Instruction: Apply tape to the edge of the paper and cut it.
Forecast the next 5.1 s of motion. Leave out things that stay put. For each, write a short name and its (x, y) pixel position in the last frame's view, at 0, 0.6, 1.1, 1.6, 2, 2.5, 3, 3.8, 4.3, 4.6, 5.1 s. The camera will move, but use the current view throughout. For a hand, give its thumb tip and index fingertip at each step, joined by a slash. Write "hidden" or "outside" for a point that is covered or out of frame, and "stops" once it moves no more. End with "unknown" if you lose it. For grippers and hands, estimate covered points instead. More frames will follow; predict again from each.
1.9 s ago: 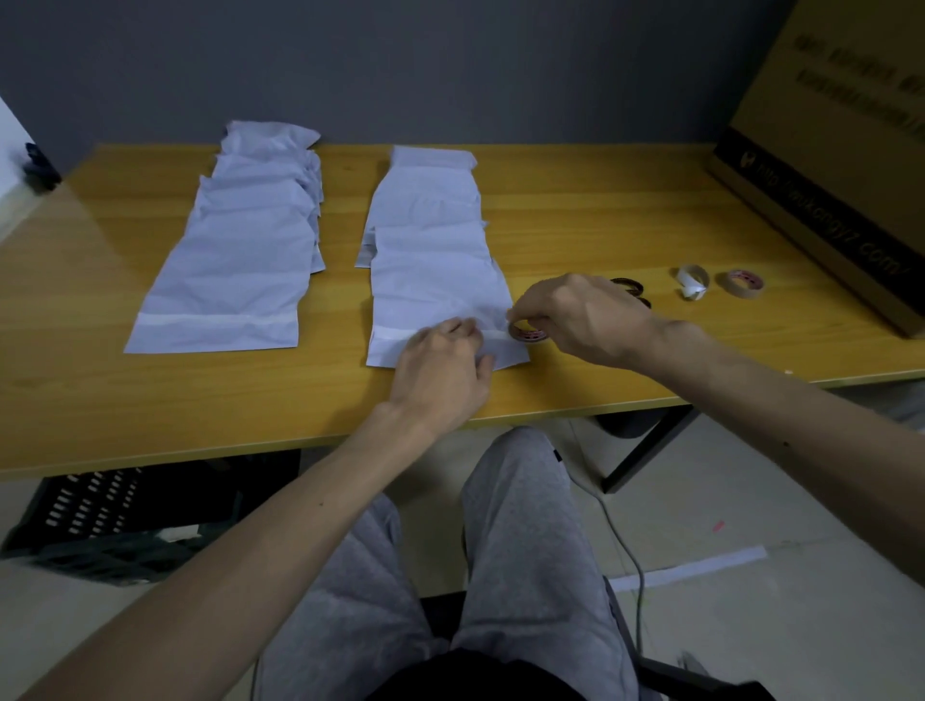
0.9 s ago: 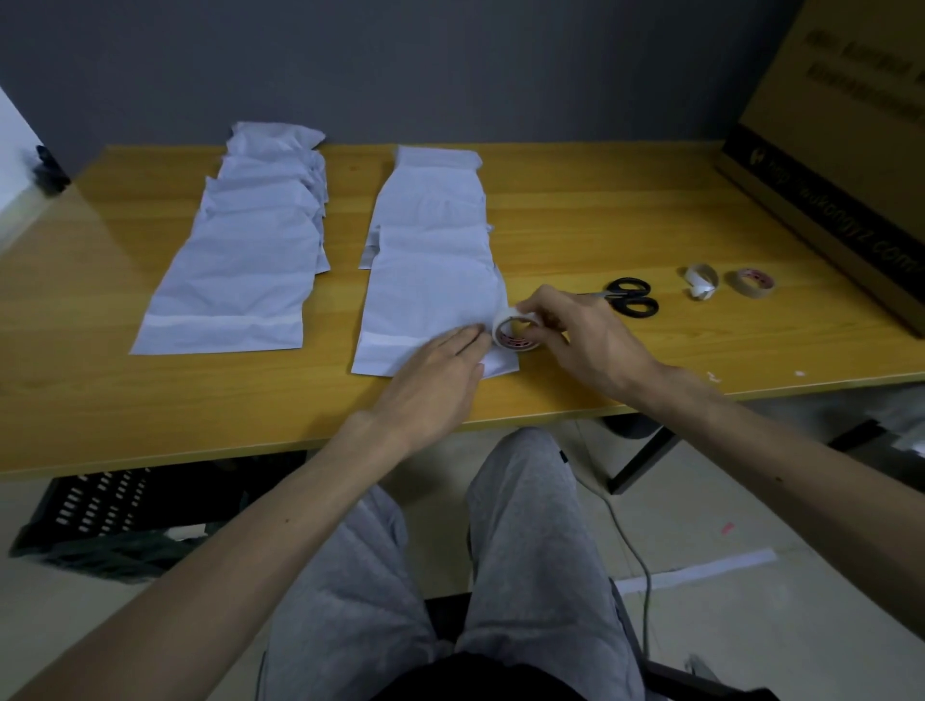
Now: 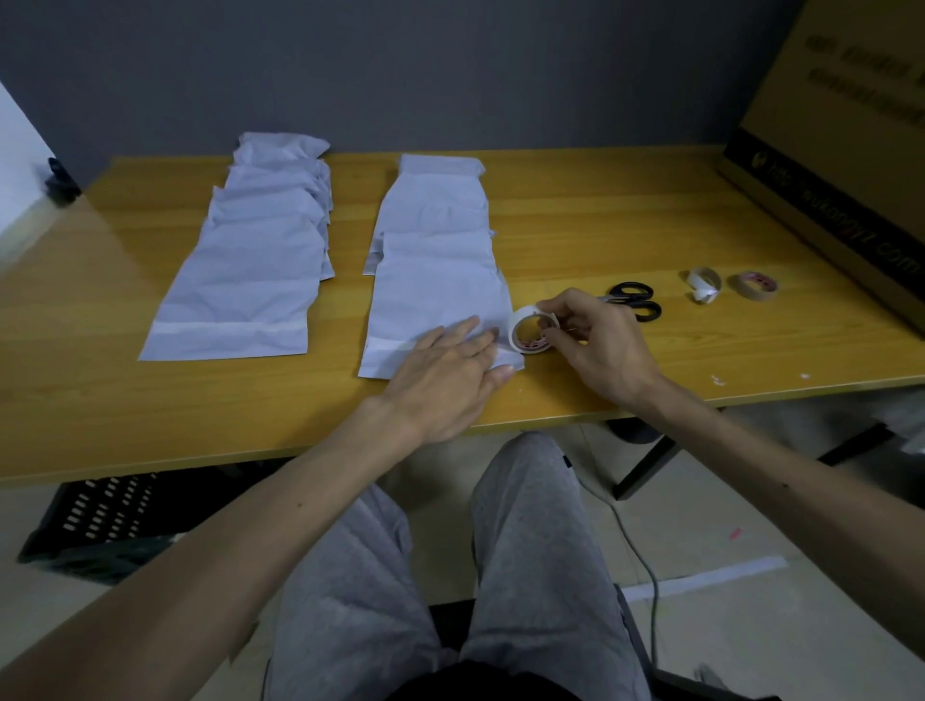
white tape roll: (532, 331) (542, 331) (545, 330) (543, 329) (543, 329) (546, 322) (543, 309) (539, 298) (551, 287) stops
black-handled scissors: (622, 301) (622, 301) (622, 301) (622, 301) (622, 301) (622, 301) (622, 301) (636, 313) (655, 314) (654, 313) (643, 317)
left hand: (509, 364)/(502, 332) (503, 359)/(501, 335) (517, 351)/(499, 348) (494, 355)/(514, 333) (489, 359)/(519, 334) (506, 337)/(515, 312) (538, 296)/(533, 292) (531, 284)/(529, 281) (547, 274)/(540, 274) (543, 276)/(535, 277) (545, 269)/(537, 269)
right hand: (546, 324)/(541, 309) (558, 323)/(550, 308) (560, 321)/(553, 305) (559, 322)/(548, 302) (560, 321)/(548, 300) (563, 313)/(550, 292) (620, 285)/(599, 267) (624, 331)/(650, 333) (623, 350)/(667, 349) (610, 345)/(645, 352) (590, 342)/(626, 351)

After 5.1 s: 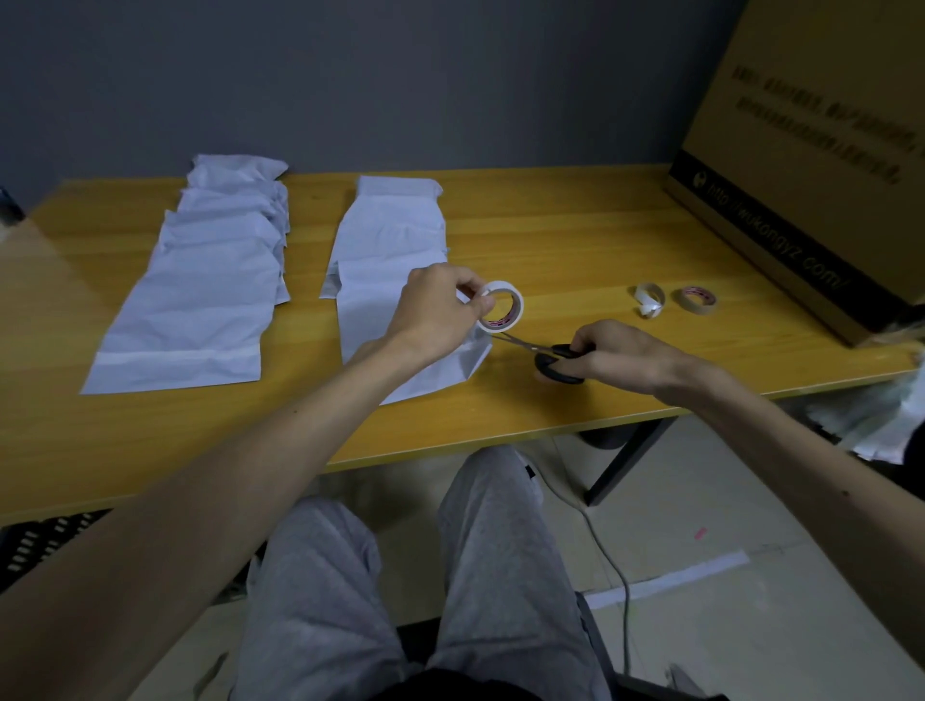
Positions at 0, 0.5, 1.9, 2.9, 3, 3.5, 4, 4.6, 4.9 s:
white tape roll: (497, 306) (499, 303) (488, 294) (481, 313) (488, 315) (523, 334) stops
black-handled scissors: (546, 356) (534, 348) (531, 349) (569, 335) stops
white paper bag with tape strip: (393, 322) (393, 322) (393, 322) (393, 322) (393, 322) (404, 325) (405, 331) stops
left hand: (492, 292)/(486, 292) (494, 290)/(488, 288) (478, 286)/(473, 295) (468, 305)/(467, 310) (477, 303)/(476, 305) (481, 350)/(488, 325) (479, 358)/(482, 344) (488, 349)/(492, 334) (491, 354)/(501, 338)
right hand: (534, 363)/(570, 370) (524, 360)/(558, 364) (534, 359)/(563, 367) (537, 305)/(541, 295) (504, 306)/(507, 298) (537, 316)/(546, 326) (485, 350)/(513, 367) (500, 362)/(500, 363) (503, 360)/(508, 356)

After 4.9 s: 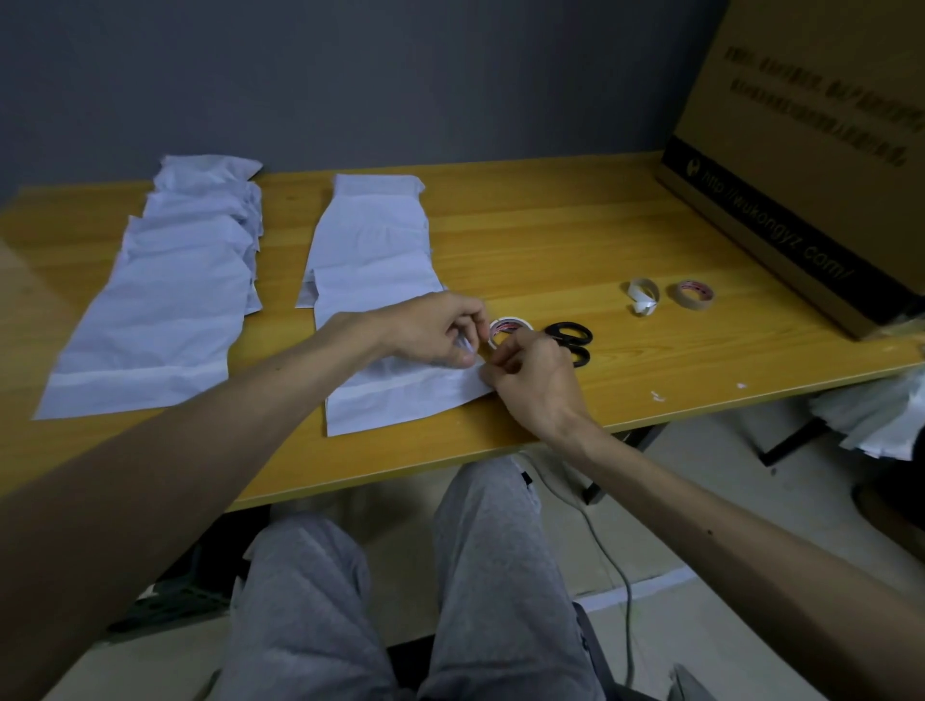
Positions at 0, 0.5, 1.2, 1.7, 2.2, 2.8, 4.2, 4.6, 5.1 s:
left hand: (476, 361)/(486, 344) (475, 359)/(483, 339) (472, 359)/(480, 344) (475, 357)/(480, 349) (478, 354)/(479, 353) (473, 351)/(473, 352) (331, 368)/(359, 350) (325, 382)/(341, 345) (312, 381)/(331, 340)
right hand: (489, 367)/(493, 363) (489, 361)/(483, 350) (478, 358)/(474, 360) (483, 357)/(474, 362) (489, 360)/(483, 366) (483, 351)/(485, 369) (386, 373)/(378, 362) (333, 374)/(341, 340) (323, 388)/(344, 323)

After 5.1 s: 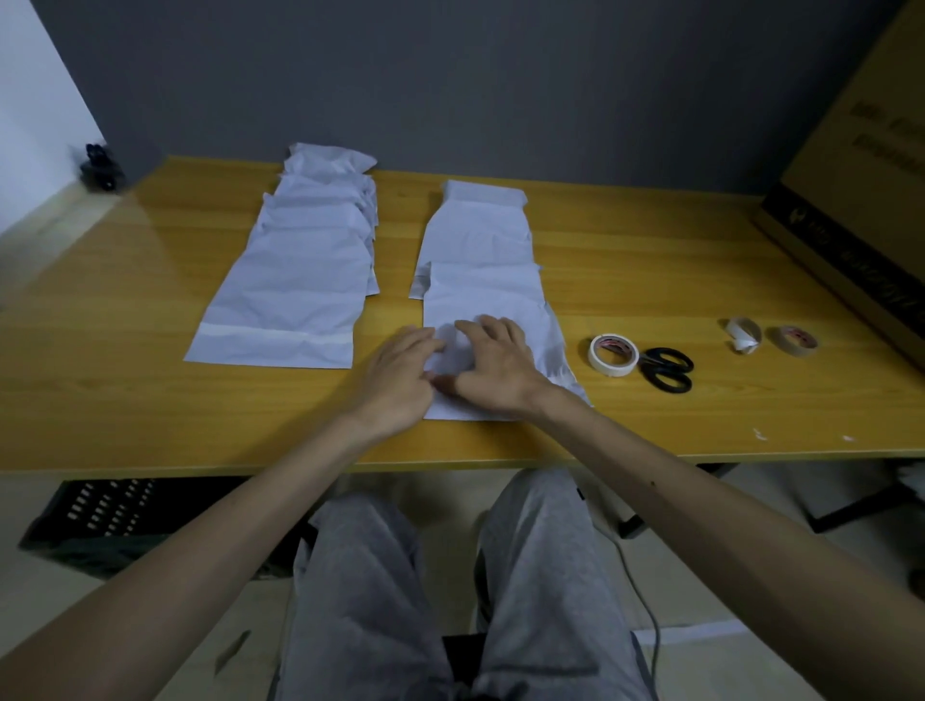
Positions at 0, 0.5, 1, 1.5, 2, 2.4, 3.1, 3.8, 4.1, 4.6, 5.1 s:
left hand: (425, 366)/(445, 330) (423, 373)/(450, 339) (423, 372)/(449, 340) (425, 372)/(450, 341) (449, 355)/(469, 306) (466, 374)/(474, 338) (463, 374)/(467, 338) (461, 374)/(469, 338) (452, 370)/(460, 332) (478, 374)/(485, 336) (480, 377)/(487, 337)
right hand: (436, 373)/(457, 317) (438, 376)/(470, 305) (458, 377)/(495, 302) (493, 381)/(509, 320) (486, 383)/(494, 325) (478, 384)/(497, 326) (480, 380)/(503, 326) (496, 384)/(505, 331) (482, 384)/(496, 332) (482, 380)/(495, 328) (497, 387)/(514, 317)

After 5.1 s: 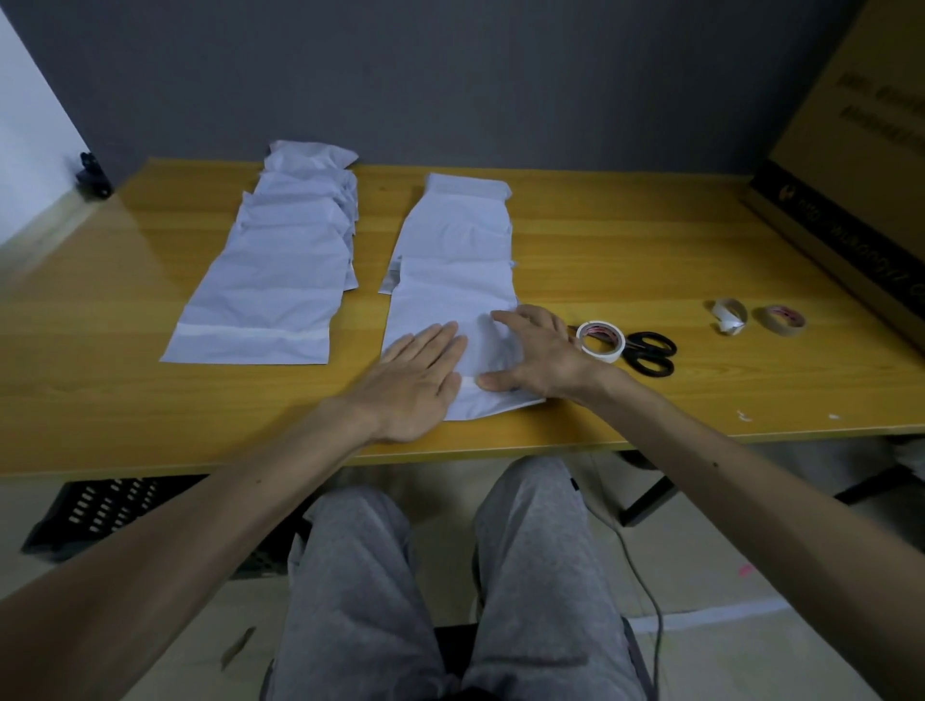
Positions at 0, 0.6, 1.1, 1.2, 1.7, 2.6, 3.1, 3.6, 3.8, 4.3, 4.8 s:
left hand: (457, 367)/(464, 327) (458, 367)/(465, 328) (458, 367)/(467, 330) (458, 367)/(467, 330) (458, 368)/(466, 329) (458, 368)/(465, 327) (458, 369)/(466, 330) (463, 373)/(463, 329) (471, 368)/(463, 322) (410, 273)/(398, 271) (400, 278)/(403, 278)
right hand: (475, 377)/(492, 306) (505, 380)/(515, 315) (522, 382)/(522, 315) (528, 384)/(525, 314) (531, 386)/(517, 322) (514, 388)/(517, 307) (530, 394)/(514, 314) (538, 394)/(515, 319) (521, 362)/(515, 311) (511, 281)/(512, 282) (505, 271)/(505, 283)

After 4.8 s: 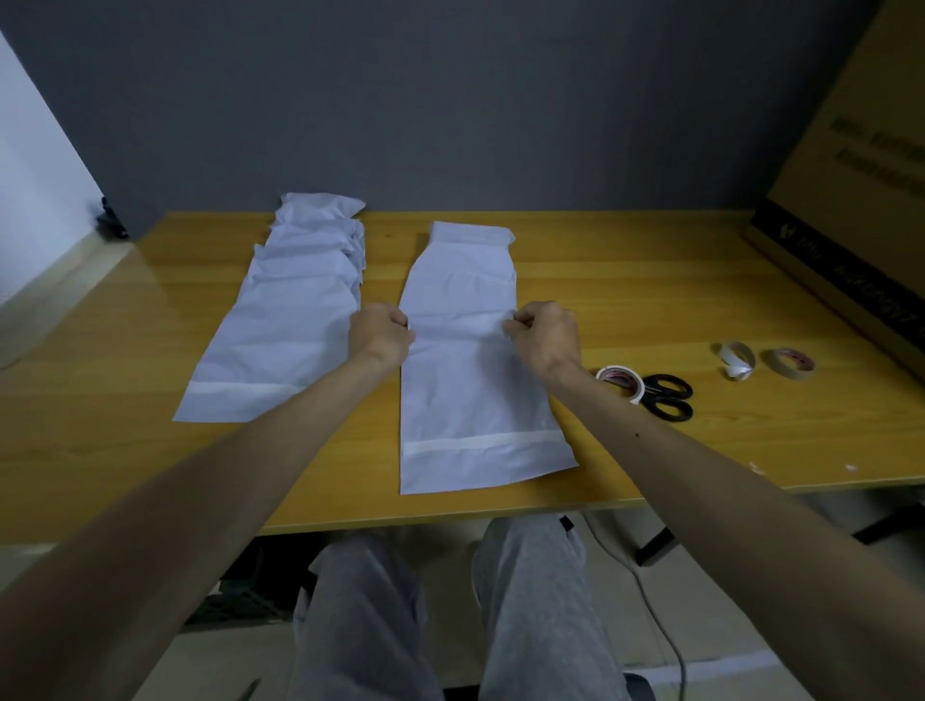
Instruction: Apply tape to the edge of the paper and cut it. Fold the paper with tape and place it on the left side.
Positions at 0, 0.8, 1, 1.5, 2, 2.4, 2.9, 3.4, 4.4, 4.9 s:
white paper bag with tape strip: (471, 396) (316, 390) (274, 374) (277, 351) stops
white paper bag with folded end: (461, 275) (461, 275) (461, 275) (461, 275) (461, 275) (459, 286) (465, 305) (469, 334) (474, 361) (476, 362)
left hand: (407, 330)/(410, 329) (237, 287)/(248, 279) (201, 277)/(205, 272) (229, 289)/(237, 285) (283, 289)/(292, 277) (434, 331)/(435, 310) (451, 363)/(448, 342) (447, 393)/(453, 391) (446, 415)/(455, 382) (469, 427)/(471, 382)
right hand: (510, 321)/(511, 332) (384, 290)/(388, 290) (342, 277)/(340, 279) (340, 286)/(342, 282) (391, 299)/(388, 301) (490, 341)/(493, 350) (497, 365)/(495, 349) (504, 411)/(506, 385) (504, 411)/(498, 388) (481, 420)/(472, 377)

